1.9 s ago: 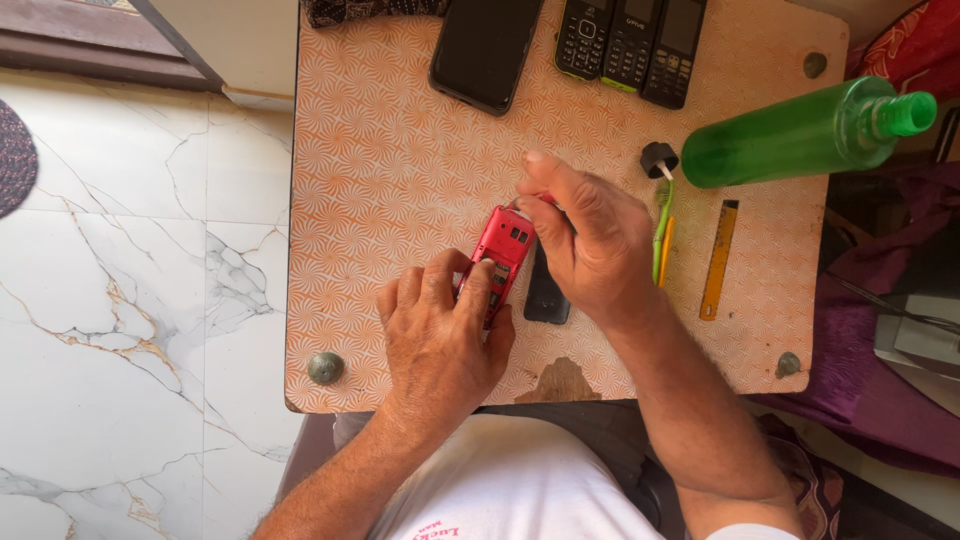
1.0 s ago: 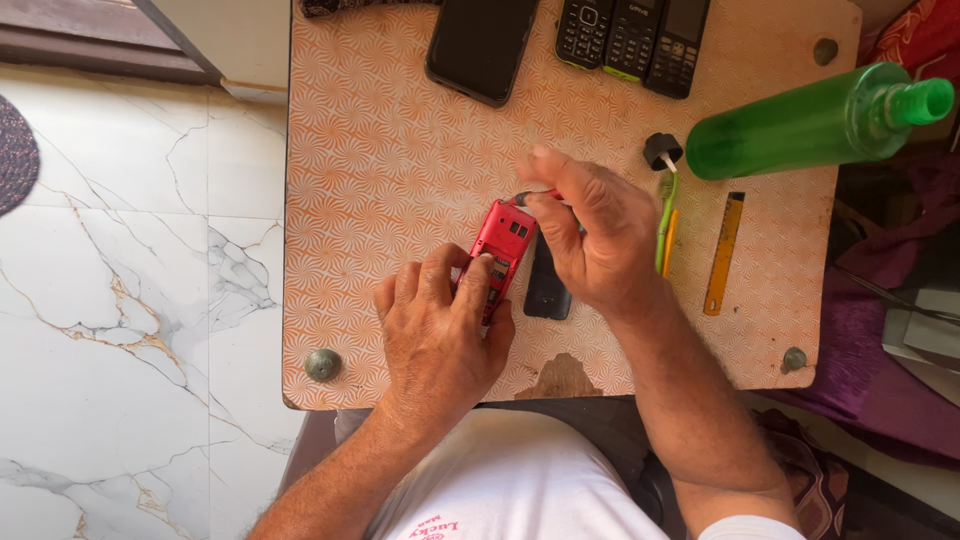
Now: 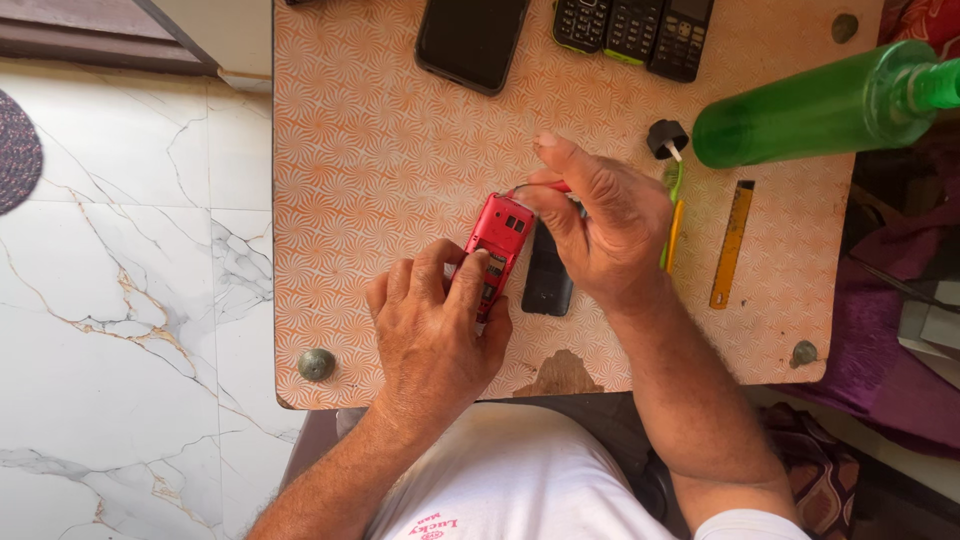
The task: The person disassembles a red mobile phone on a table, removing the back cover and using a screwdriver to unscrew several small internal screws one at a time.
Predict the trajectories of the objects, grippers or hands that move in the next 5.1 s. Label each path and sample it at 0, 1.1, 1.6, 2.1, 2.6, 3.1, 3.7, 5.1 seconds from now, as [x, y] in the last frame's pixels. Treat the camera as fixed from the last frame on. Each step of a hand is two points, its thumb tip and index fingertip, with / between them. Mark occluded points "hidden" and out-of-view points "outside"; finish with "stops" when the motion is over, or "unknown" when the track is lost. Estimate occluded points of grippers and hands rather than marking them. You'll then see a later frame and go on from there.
red precision screwdriver: [554, 186] [551, 185] [544, 188] [559, 179] [559, 181] [561, 185] [558, 179] [514, 200]
left hand: [496, 299]/[482, 251] [494, 297]/[482, 249] [496, 297]/[482, 250] [495, 297]/[482, 249] [494, 298]/[483, 251] [495, 297]/[482, 251] [492, 296]/[481, 251] [488, 263]/[463, 234]
right hand: [520, 192]/[545, 139] [526, 188]/[545, 139] [521, 197]/[539, 154] [534, 176]/[548, 127] [534, 178]/[547, 135] [522, 196]/[546, 146] [534, 176]/[552, 127] [496, 192]/[514, 145]

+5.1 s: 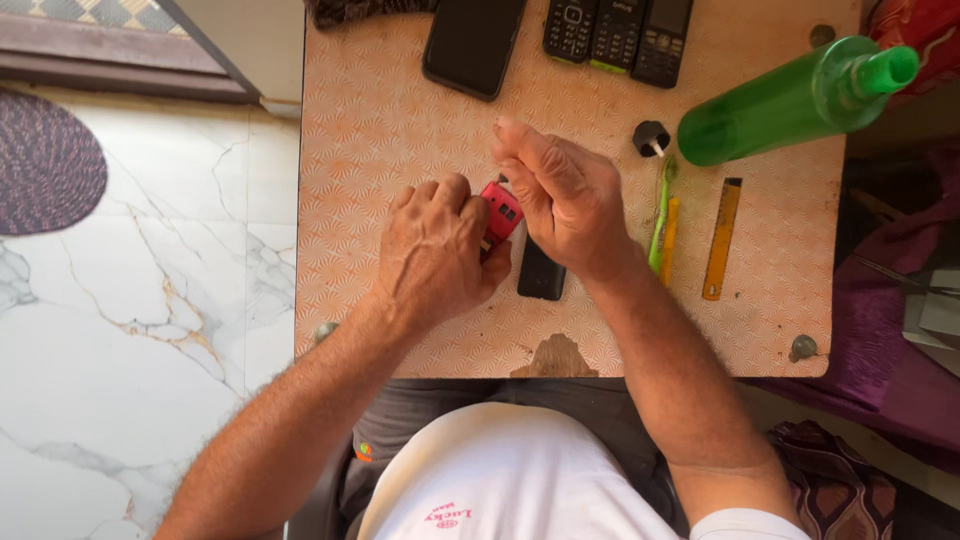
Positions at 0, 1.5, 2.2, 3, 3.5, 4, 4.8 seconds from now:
red mobile phone: [494, 222] [529, 231] [527, 214] [541, 204] [531, 224] stops
red precision screwdriver: [509, 174] [679, 197] [635, 255] [616, 248] [648, 217] [647, 208] [637, 214]
left hand: [495, 246]/[473, 220] [471, 234]/[499, 185] [457, 267]/[480, 210] [469, 237]/[491, 203] [540, 269]/[540, 251] [549, 258]/[536, 232] [544, 252]/[538, 240]
right hand: [494, 171]/[503, 123] [645, 192]/[700, 142] [611, 254]/[642, 218] [594, 248]/[621, 211] [634, 222]/[691, 167] [633, 211]/[705, 164] [622, 219]/[696, 163]

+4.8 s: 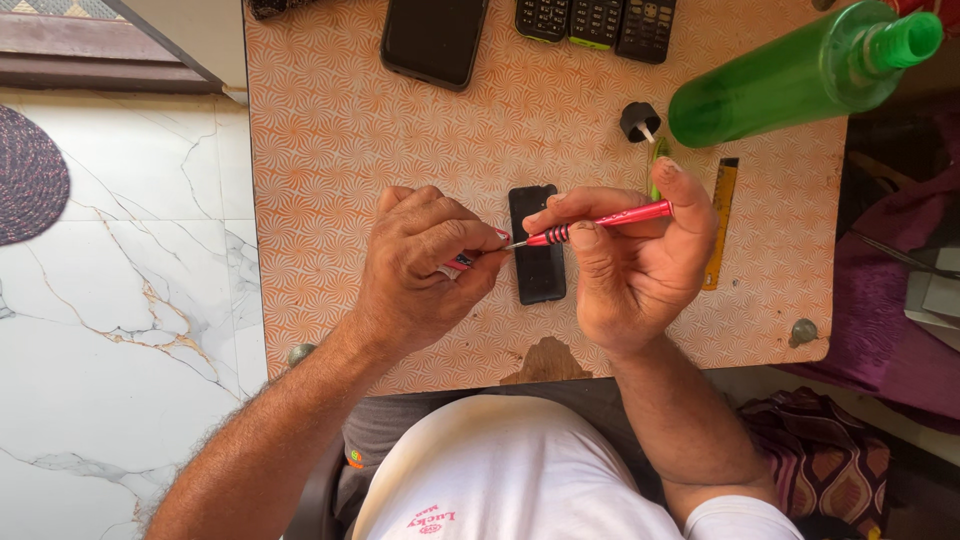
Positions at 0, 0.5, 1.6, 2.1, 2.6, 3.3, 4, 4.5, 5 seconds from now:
red mobile phone: [458, 261] [458, 261] [464, 242] stops
red precision screwdriver: [600, 224] [601, 225] [589, 237] [573, 226] [571, 226] [569, 223] [567, 230] [567, 228] [561, 235]
left hand: [506, 258]/[497, 248] [505, 255]/[497, 248] [447, 273]/[483, 225] [447, 279]/[477, 232] stops
right hand: [584, 227]/[664, 165] [584, 228]/[663, 168] [570, 244]/[619, 200] [553, 229]/[592, 184] [553, 229]/[593, 184] [551, 226]/[590, 182] [547, 230]/[563, 190] [562, 227]/[576, 175] [539, 242]/[564, 201]

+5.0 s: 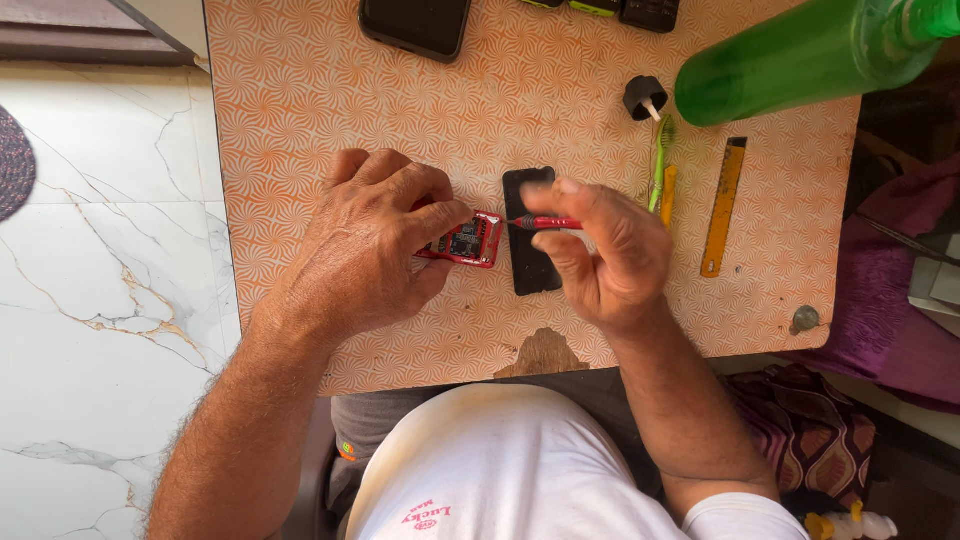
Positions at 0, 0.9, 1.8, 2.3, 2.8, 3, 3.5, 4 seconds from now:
right hand: [538, 230]/[565, 187] [553, 215]/[572, 172] [539, 225]/[563, 183] [534, 226]/[560, 193] [544, 218]/[565, 186] [550, 208]/[571, 168] [539, 216]/[562, 185] [541, 216]/[559, 186]

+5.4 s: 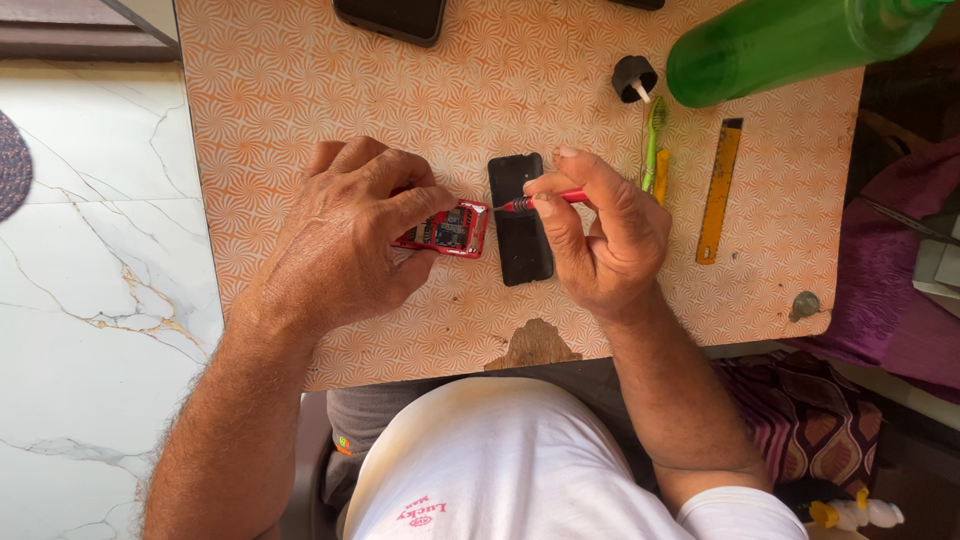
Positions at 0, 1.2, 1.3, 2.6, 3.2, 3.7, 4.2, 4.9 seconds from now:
red mobile phone: [437, 226] [435, 227] [434, 226] [435, 225] [429, 221] [429, 218] [458, 212] [458, 212]
red precision screwdriver: [557, 198] [564, 195] [564, 194] [567, 199] [585, 237] [577, 233] [586, 247] [562, 263]
left hand: [416, 260]/[454, 201] [416, 258]/[452, 201] [416, 257]/[451, 200] [420, 254]/[447, 196] [418, 252]/[445, 189] [431, 256]/[445, 189] [466, 267]/[466, 238] [471, 290]/[476, 256]
right hand: [542, 192]/[566, 157] [545, 186]/[576, 155] [545, 186]/[576, 154] [560, 195]/[593, 146] [584, 228]/[610, 187] [574, 224]/[597, 188] [591, 241]/[623, 198] [581, 259]/[633, 207]

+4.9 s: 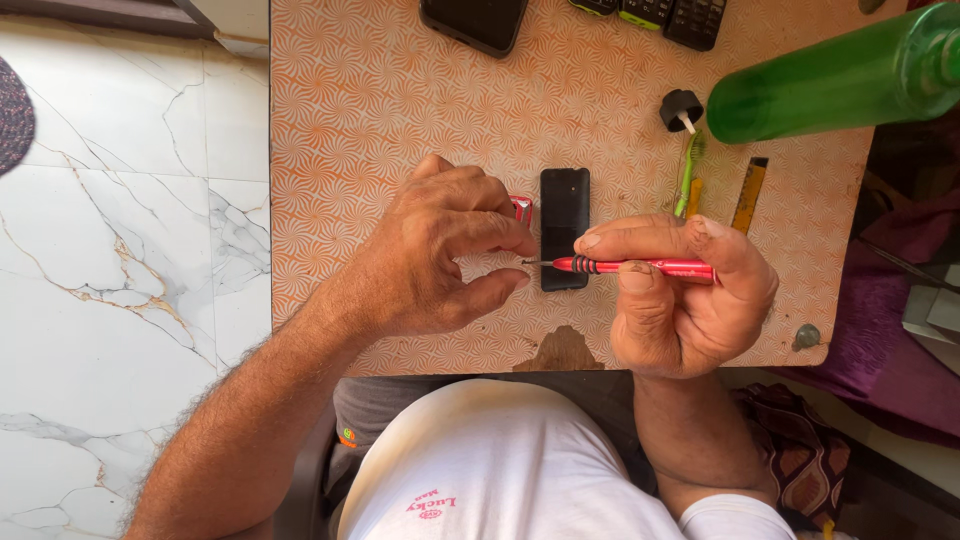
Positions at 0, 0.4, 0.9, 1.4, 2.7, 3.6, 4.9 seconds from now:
red mobile phone: [518, 210] [518, 210] [518, 210] [518, 210] [482, 223] stops
red precision screwdriver: [629, 267] [627, 264] [628, 263] [617, 260] [599, 250] [592, 248] [573, 258]
left hand: [516, 288]/[529, 255] [520, 268]/[521, 257] [524, 270]/[515, 253] [524, 262]/[514, 251] [456, 254]/[498, 195] stops
right hand: [641, 266]/[713, 221] [639, 263]/[711, 218] [634, 261]/[707, 215] [617, 261]/[693, 216] [594, 249]/[637, 212] [579, 241]/[620, 210] [555, 272]/[588, 240]

